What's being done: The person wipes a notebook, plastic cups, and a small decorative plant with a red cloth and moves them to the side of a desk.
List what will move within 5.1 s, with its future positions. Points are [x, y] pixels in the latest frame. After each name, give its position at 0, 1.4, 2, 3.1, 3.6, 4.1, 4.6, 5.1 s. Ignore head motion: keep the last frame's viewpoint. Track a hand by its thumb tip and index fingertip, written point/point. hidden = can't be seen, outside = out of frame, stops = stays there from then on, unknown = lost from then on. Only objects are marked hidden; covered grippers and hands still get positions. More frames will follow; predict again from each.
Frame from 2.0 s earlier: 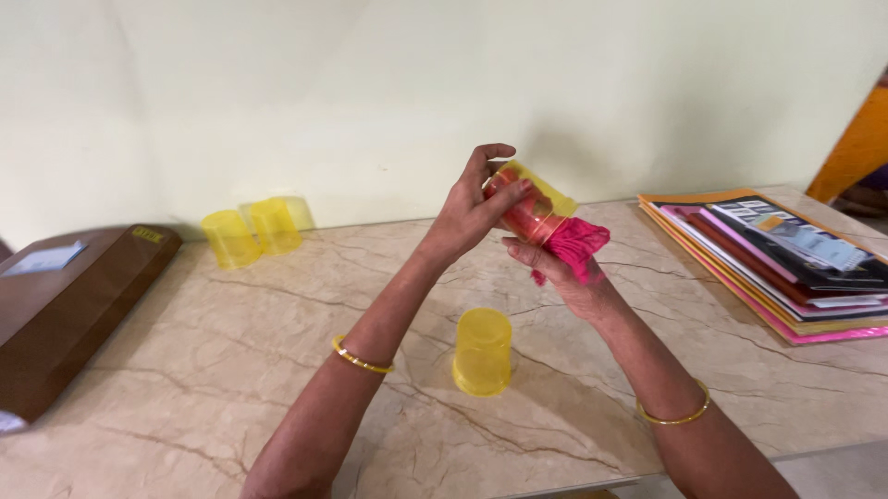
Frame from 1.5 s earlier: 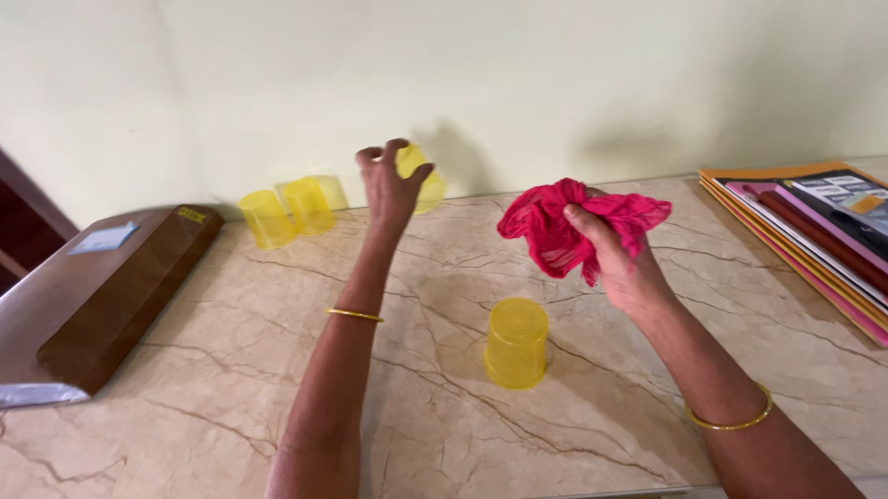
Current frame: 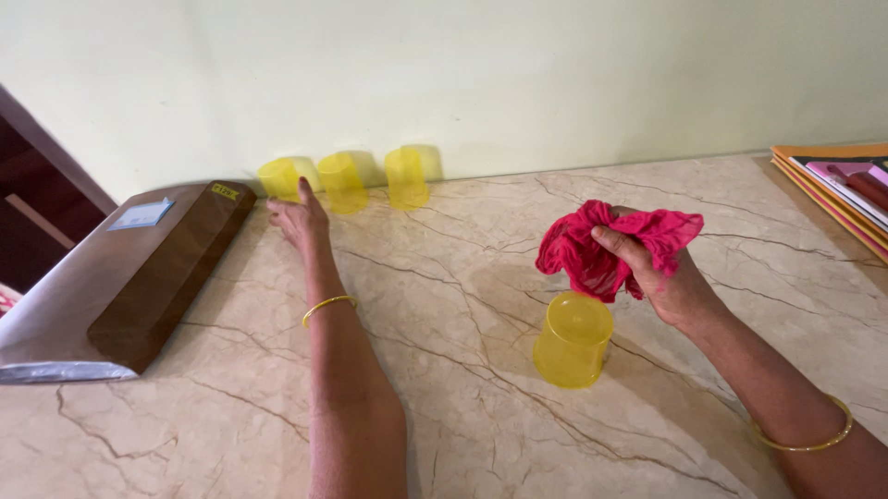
red cloth: [604, 247] [627, 239] [650, 217] [579, 303] [571, 303] [606, 264] [580, 275] [589, 277]
yellow plastic cup: [573, 340] [573, 340] [573, 340] [548, 270] [554, 272] [491, 189] [470, 184] [460, 177]
yellow plastic cup: [343, 183] [347, 181] [354, 206] stops
left hand: [300, 181]/[273, 200] [362, 169]/[368, 198] [572, 305]/[572, 250] [557, 241]/[552, 255] [557, 236]/[553, 254] [509, 185]/[479, 145] [490, 182]/[451, 139] [449, 201]/[445, 209]
right hand: [599, 231]/[589, 237] [620, 221]/[608, 221] [647, 202]/[637, 190] [551, 327]/[539, 302] [554, 326]/[552, 303] [593, 258]/[589, 246] [561, 275]/[562, 270] [571, 275]/[589, 282]

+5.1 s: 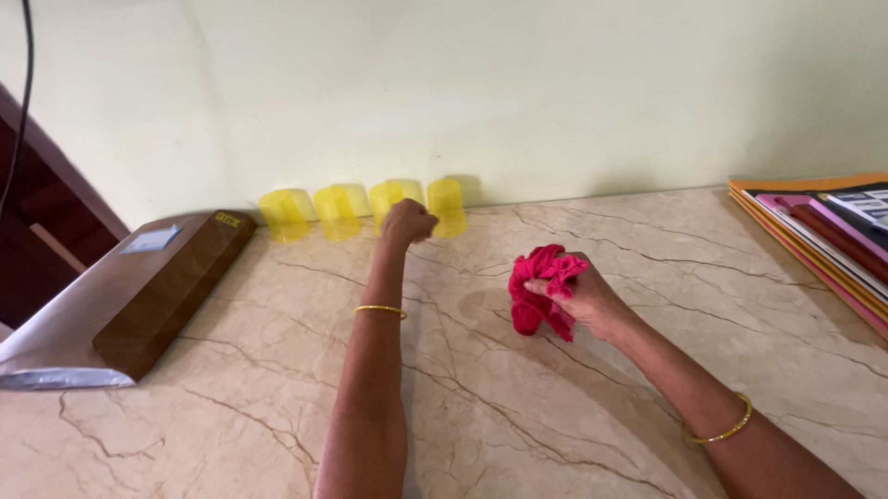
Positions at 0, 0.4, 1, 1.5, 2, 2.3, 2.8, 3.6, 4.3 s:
red cloth: [542, 287] [542, 287] [535, 319] [516, 396] [491, 497] outside outside [544, 200] [491, 265]
red-handled black rubber stamp: hidden hidden hidden outside outside outside outside [495, 244] [452, 241]
left hand: [430, 223]/[427, 230] [456, 235]/[448, 241] outside outside outside outside outside [510, 240]/[495, 208] [466, 226]/[463, 229]
right hand: [527, 285]/[543, 291] [529, 287]/[536, 285] [532, 331]/[518, 319] outside outside outside outside [517, 199]/[517, 186] [494, 286]/[487, 263]

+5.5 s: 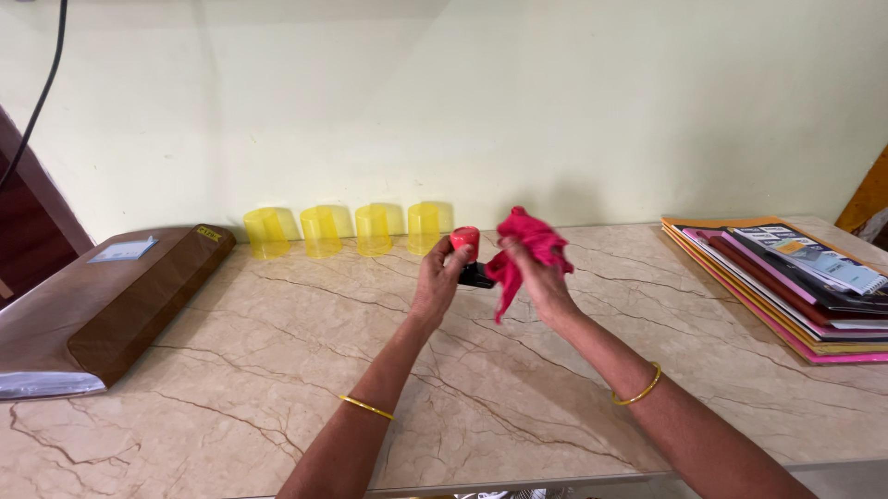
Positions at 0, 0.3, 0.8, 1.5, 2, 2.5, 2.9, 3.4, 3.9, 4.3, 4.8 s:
red cloth: [524, 254] [503, 283] [510, 300] [514, 276] [505, 264] [495, 265] [473, 277] [492, 278] [500, 269] [492, 288] [498, 271]
red-handled black rubber stamp: [469, 258] [477, 258] [467, 271] [485, 280] [479, 277] [472, 276] [461, 270] [466, 271] [477, 279] [465, 267] [459, 260]
left hand: [469, 243]/[472, 237] [491, 260]/[459, 229] [477, 260]/[477, 246] [498, 276]/[486, 259] [487, 265]/[498, 257] [479, 266]/[483, 256] [467, 254]/[470, 245] [472, 253]/[464, 238] [485, 269]/[480, 234] [473, 250]/[465, 240] [458, 261]/[441, 250]
right hand: [510, 239]/[501, 239] [494, 269]/[483, 263] [506, 309]/[510, 304] [509, 269]/[501, 260] [504, 271]/[502, 255] [500, 278]/[485, 241] [492, 284]/[478, 281] [480, 276]/[483, 270] [494, 277]/[484, 265] [480, 279]/[477, 273] [491, 271]/[481, 256]

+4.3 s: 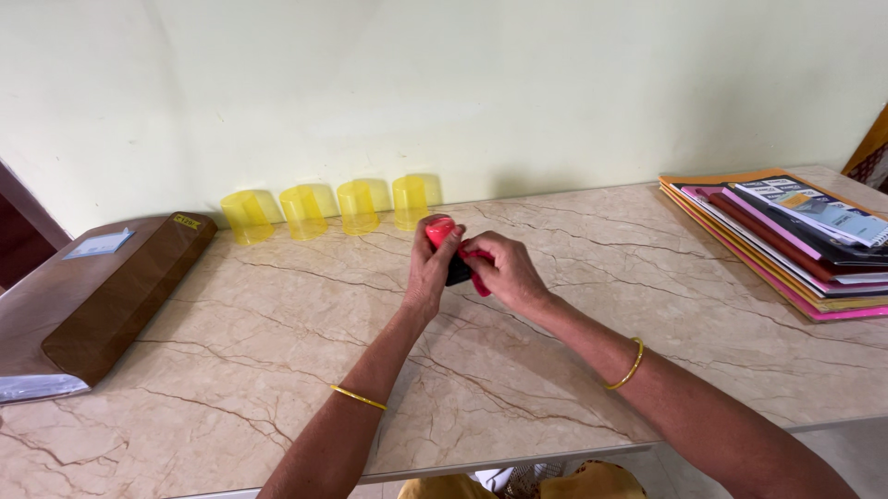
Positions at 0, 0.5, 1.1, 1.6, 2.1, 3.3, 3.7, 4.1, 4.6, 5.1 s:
red cloth: [479, 268] [485, 250] [470, 240] [472, 238] [484, 237] [465, 248] [468, 250] [463, 252] [497, 212] [442, 259]
red-handled black rubber stamp: [448, 248] [443, 241] [445, 244] [438, 242] [442, 243] [464, 273] [451, 256] [450, 258] [462, 251] [447, 224]
left hand: [457, 230]/[449, 220] [444, 242]/[426, 231] [439, 236]/[432, 234] [437, 232]/[437, 222] [446, 240]/[440, 227] [476, 269]/[465, 247] [462, 264]/[450, 243] [466, 272]/[450, 239] [439, 232]/[436, 223] [418, 228]/[414, 215]
right hand: [466, 259]/[463, 253] [478, 250]/[467, 236] [471, 253]/[462, 237] [474, 241]/[466, 227] [485, 235]/[482, 221] [478, 253]/[468, 242] [479, 260]/[478, 246] [462, 269]/[456, 250] [486, 223]/[491, 190] [457, 273]/[435, 254]

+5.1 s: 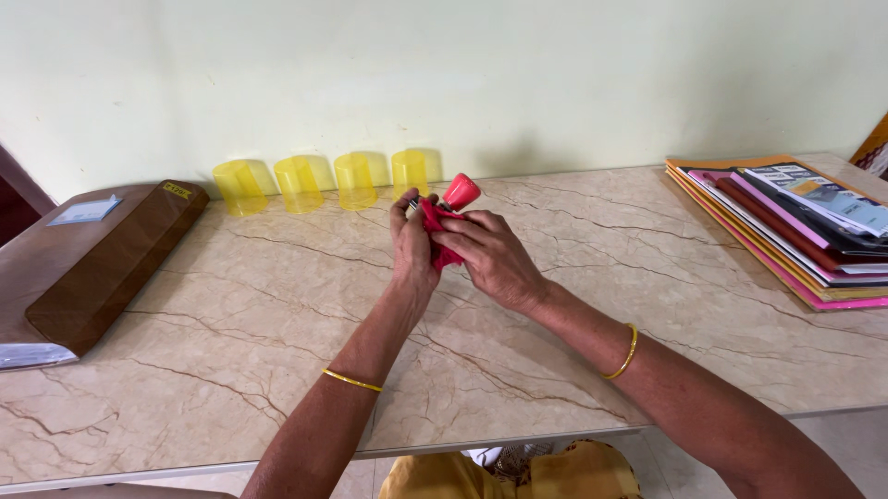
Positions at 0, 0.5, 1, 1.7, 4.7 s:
red cloth: [443, 238] [460, 241] [471, 219] [491, 250] [480, 337]
red-handled black rubber stamp: [448, 202] [442, 207] [479, 233] [472, 226] hidden
left hand: [418, 205]/[414, 192] [412, 208]/[414, 195] [453, 215]/[470, 206] [448, 220]/[446, 203] outside
right hand: [458, 253]/[436, 232] [462, 245]/[451, 220] [492, 232]/[471, 211] [464, 236]/[470, 215] [473, 331]/[466, 325]

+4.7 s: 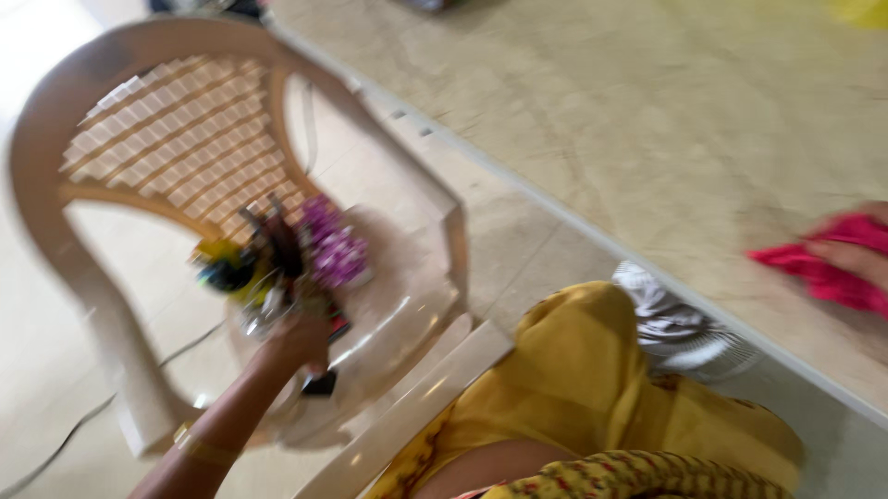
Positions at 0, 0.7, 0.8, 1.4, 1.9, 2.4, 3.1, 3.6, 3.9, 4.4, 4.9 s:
red cloth: [830, 263] outside outside outside outside outside outside outside outside outside outside
red-handled black rubber stamp: [320, 369] outside outside outside outside outside outside outside outside outside outside
left hand: [333, 364]/[327, 338] outside outside outside outside outside outside outside outside outside outside
right hand: [830, 250]/[823, 237] outside outside outside outside outside outside outside outside outside outside

